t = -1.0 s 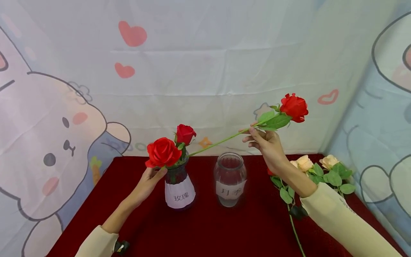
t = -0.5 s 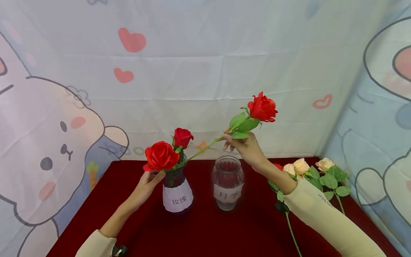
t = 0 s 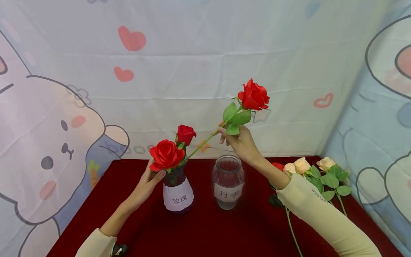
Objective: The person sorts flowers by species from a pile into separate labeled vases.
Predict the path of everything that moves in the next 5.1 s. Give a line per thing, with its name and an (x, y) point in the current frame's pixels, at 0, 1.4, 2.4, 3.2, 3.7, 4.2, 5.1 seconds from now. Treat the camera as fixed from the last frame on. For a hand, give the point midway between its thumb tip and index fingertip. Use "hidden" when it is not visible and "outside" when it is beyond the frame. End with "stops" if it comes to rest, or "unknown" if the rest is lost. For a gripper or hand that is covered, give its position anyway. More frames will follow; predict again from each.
red rose: (253, 97) (231, 105) (268, 92) (225, 108) (208, 103) (196, 126) (190, 129)
right hand: (216, 130) (200, 134) (221, 116) (199, 137) (194, 138) (184, 151) (187, 147)

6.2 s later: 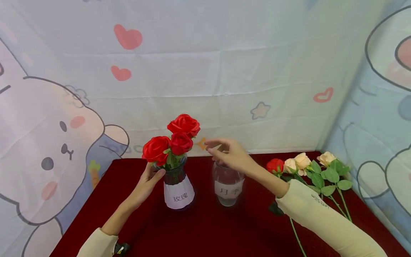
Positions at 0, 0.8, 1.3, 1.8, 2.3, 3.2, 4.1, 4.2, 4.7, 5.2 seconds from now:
red rose: (275, 166) (275, 166) (275, 166) (275, 167) (272, 167) (297, 141) (306, 129) (305, 130) (293, 122) (279, 118)
right hand: (205, 146) (263, 154) (274, 168) (275, 179) (271, 179) (280, 156) (276, 138) (275, 136) (262, 127) (248, 128)

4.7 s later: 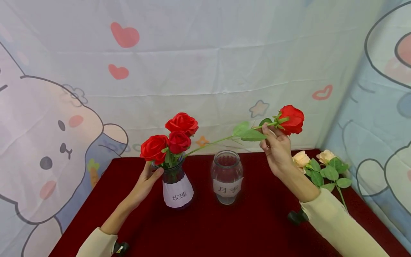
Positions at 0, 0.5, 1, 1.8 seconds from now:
red rose: (290, 120) (276, 116) (252, 113) (245, 89)
right hand: (260, 126) (247, 126) (225, 125) (223, 109)

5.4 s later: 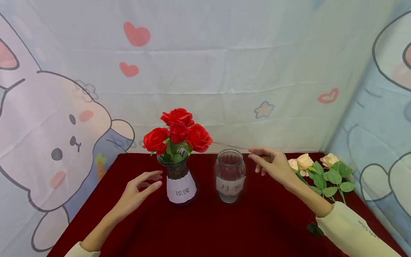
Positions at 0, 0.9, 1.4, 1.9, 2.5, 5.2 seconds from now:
peach rose: (293, 165) (293, 165) (293, 165) (293, 165) (292, 165) (349, 125)
left hand: (163, 174) (203, 175) (216, 160) (223, 158) (225, 156) (226, 155)
right hand: (245, 153) (286, 161) (304, 168) (300, 175) (298, 181) (308, 137)

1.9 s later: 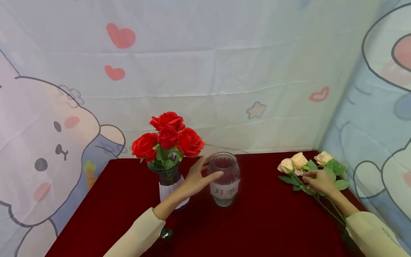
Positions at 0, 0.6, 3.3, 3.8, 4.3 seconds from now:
peach rose: (286, 166) (287, 166) (341, 125) (318, 123) (289, 128)
right hand: (295, 175) (293, 180) (301, 136) (280, 137) (258, 145)

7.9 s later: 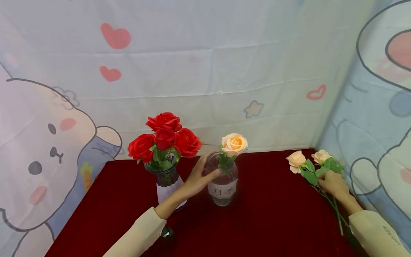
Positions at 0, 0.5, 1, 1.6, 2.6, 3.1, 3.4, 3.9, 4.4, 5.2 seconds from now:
peach rose: (296, 159) (292, 158) (289, 141) (289, 131) (329, 116) (310, 111) (294, 115) (267, 127) (253, 142) (255, 139)
right hand: (310, 179) (302, 173) (297, 163) (283, 158) (287, 137) (267, 134) (253, 139) (237, 152) (230, 154) (243, 147)

